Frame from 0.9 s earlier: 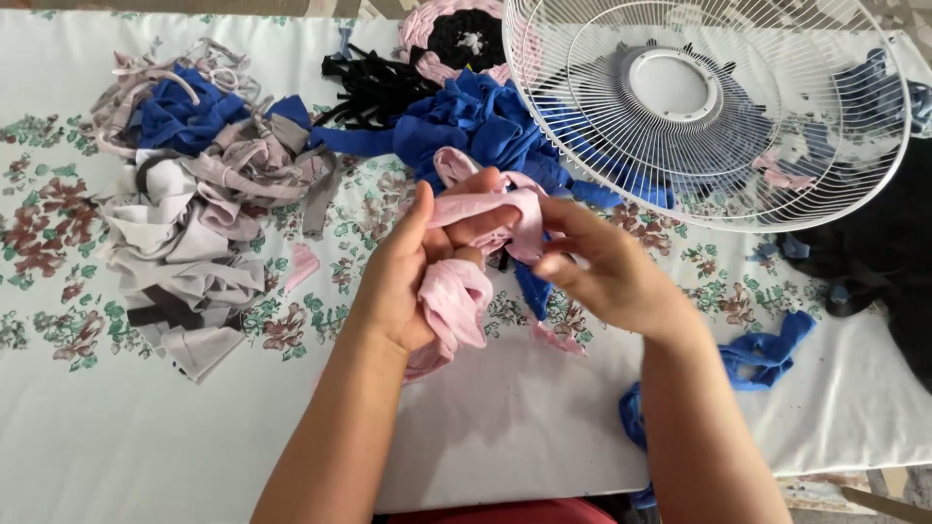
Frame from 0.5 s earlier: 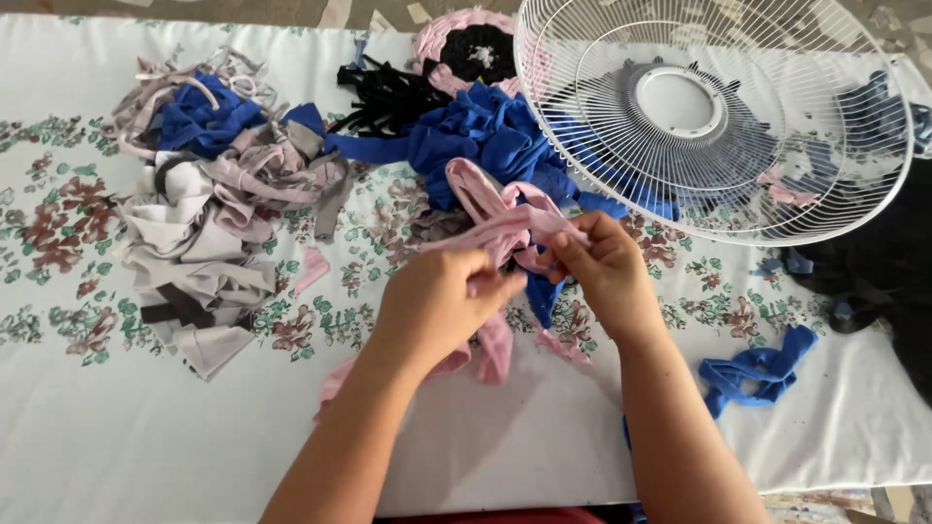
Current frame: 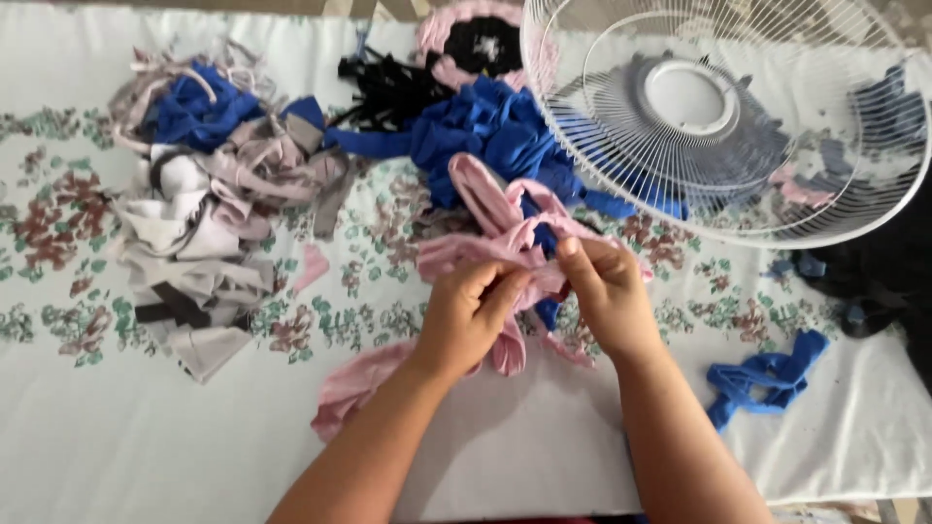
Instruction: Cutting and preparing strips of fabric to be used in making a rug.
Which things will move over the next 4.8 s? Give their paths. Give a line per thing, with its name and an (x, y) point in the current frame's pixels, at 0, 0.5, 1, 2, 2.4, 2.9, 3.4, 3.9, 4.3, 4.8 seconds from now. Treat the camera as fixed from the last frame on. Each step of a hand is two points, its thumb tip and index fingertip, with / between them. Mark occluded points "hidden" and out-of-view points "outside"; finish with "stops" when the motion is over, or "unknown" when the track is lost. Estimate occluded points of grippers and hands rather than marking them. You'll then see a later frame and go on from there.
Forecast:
long pink fabric strip: (507, 262) (513, 265) (512, 264) (500, 268) (511, 266) (532, 248) (516, 250) (488, 253) (482, 269) (494, 287)
left hand: (527, 275)/(526, 284) (529, 292)/(517, 275) (514, 277)/(507, 277) (501, 281)/(486, 240) (496, 273)/(498, 266) (439, 236)/(444, 225) (500, 283)/(482, 237) (386, 227)/(364, 176) (439, 247)/(407, 189) (502, 278)/(492, 257)
right hand: (561, 240)/(547, 274) (533, 277)/(538, 284) (534, 268)/(531, 275) (543, 278)/(532, 278) (553, 265)/(554, 233) (759, 218)/(756, 222) (514, 275)/(511, 275) (566, 246)/(576, 226) (527, 312)/(523, 300) (528, 278)/(525, 249)

